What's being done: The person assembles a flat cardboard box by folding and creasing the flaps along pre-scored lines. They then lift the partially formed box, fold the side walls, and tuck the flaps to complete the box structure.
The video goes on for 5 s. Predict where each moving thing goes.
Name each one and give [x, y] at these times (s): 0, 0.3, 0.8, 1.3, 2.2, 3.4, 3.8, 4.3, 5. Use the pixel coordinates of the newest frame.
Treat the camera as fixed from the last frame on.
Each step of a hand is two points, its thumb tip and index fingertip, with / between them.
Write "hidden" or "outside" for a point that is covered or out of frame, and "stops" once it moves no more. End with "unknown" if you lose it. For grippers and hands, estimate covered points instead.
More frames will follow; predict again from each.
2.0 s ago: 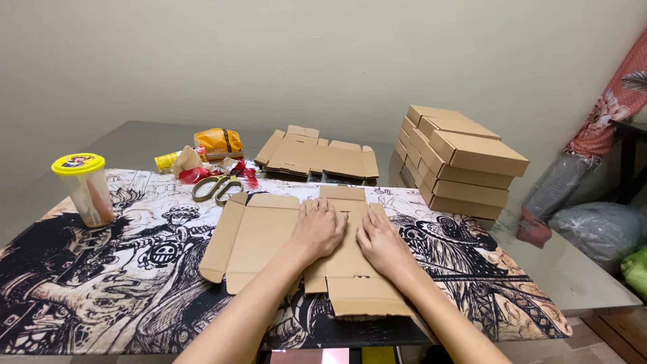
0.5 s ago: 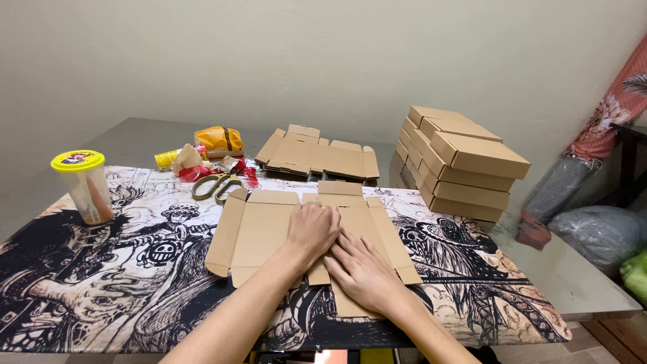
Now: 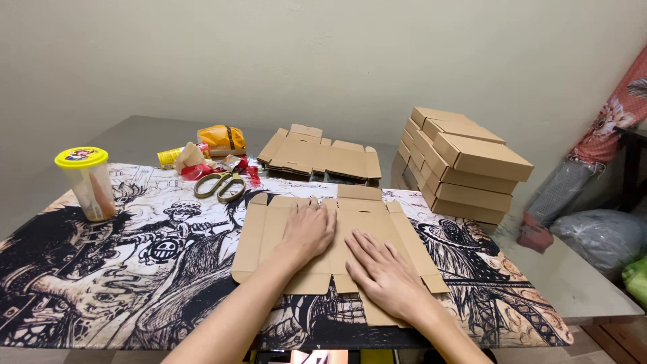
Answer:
left hand: [334, 214]/[323, 206] [333, 214]/[323, 205] [330, 203]/[325, 209] [336, 225]/[326, 206] [307, 246]/[293, 220] [302, 208]/[289, 197] stops
right hand: [348, 268]/[345, 238] [338, 262]/[342, 234] [325, 229]/[324, 209] [328, 226]/[325, 204] [322, 216]/[323, 202] [311, 214]/[315, 203] [309, 212]/[310, 209] [310, 211]/[311, 213] [310, 216]/[312, 217]

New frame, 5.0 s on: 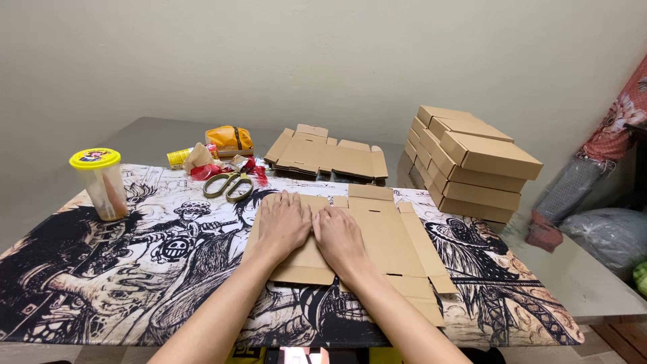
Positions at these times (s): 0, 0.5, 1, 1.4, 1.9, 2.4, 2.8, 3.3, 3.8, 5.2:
flat cardboard box blank: [345, 244] [346, 244] [345, 244] [346, 243] [345, 243] [345, 242] [345, 243] [345, 241] [343, 242] [357, 216]
left hand: [306, 205]/[296, 195] [307, 206]/[296, 196] [312, 210]/[304, 195] [358, 247]/[351, 223] [372, 262]/[352, 221] [372, 261]/[352, 221] [370, 257]/[351, 221] [351, 230]/[329, 210] [228, 229]/[263, 209] [266, 203]/[268, 201]
right hand: [318, 216]/[319, 217] [335, 227]/[343, 218] [353, 234]/[363, 226] [360, 226]/[371, 221] [395, 230]/[406, 224] [365, 207]/[380, 198] [354, 206]/[369, 198] [402, 222]/[393, 216] [436, 240]/[421, 233] [440, 236]/[435, 223]

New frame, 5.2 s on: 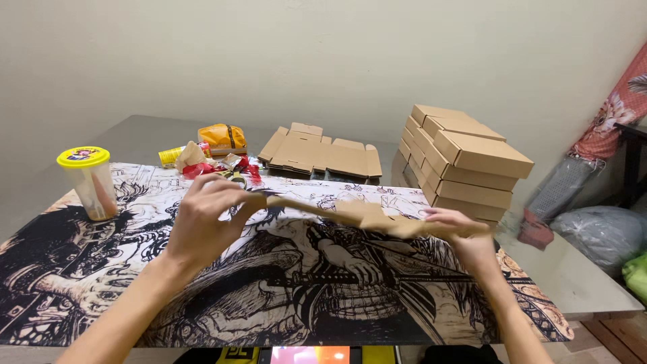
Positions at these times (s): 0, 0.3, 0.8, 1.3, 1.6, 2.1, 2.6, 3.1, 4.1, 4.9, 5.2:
flat cardboard box blank: [349, 214] [351, 171] [318, 230] [307, 224] stops
left hand: [256, 202]/[258, 200] [262, 162]/[257, 153] [244, 196]/[234, 198] [261, 217]/[240, 190] [309, 263]/[315, 240] [309, 268]/[318, 243] [310, 269]/[319, 241] [310, 272]/[325, 252] stops
right hand: [431, 234]/[426, 221] [461, 188]/[462, 182] [404, 241]/[416, 218] [380, 249]/[377, 233] [381, 247]/[380, 233] [405, 249]/[400, 247] [408, 246]/[406, 252] [401, 248]/[397, 246] [397, 247]/[394, 251] [393, 251]/[388, 249] [393, 250]/[388, 249]

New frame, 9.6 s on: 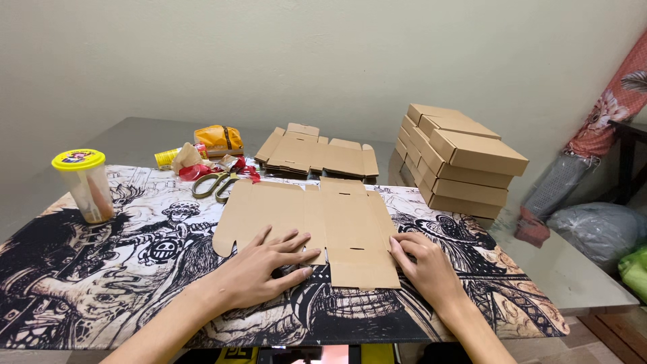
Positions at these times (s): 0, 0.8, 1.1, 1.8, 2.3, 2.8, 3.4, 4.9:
flat cardboard box blank: [309, 223] [314, 224] [314, 224] [313, 225] [313, 225] [316, 225] [326, 226] [325, 236]
left hand: [311, 274]/[322, 251] [311, 274]/[322, 251] [311, 274]/[321, 252] [311, 274]/[321, 250] [312, 275]/[322, 250] [313, 276]/[322, 249] [313, 275]/[319, 247] [293, 201]/[268, 196]
right hand: [392, 246]/[389, 247] [399, 246]/[399, 251] [386, 252]/[388, 243] [372, 265]/[375, 249] [357, 266]/[354, 252] [360, 269]/[354, 252] [370, 266]/[360, 252] [325, 279]/[333, 241]

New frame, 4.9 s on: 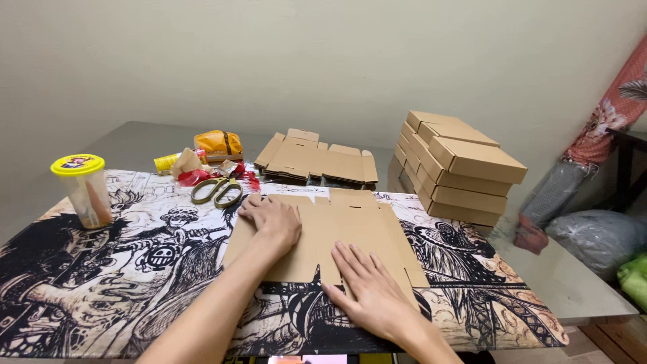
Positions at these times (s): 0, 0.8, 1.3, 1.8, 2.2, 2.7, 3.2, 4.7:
left hand: [291, 207]/[267, 201] [311, 213]/[307, 205] [332, 214]/[325, 202] [341, 215]/[338, 206] [347, 220]/[349, 214] [345, 220]/[346, 212] [345, 221]/[349, 213] [249, 207]/[250, 204]
right hand: [324, 287]/[331, 248] [329, 208]/[338, 198] [341, 203]/[356, 196] [346, 214]/[348, 203] [373, 229]/[376, 213] [337, 260]/[345, 234] [350, 236]/[358, 220] [420, 245]/[410, 239]

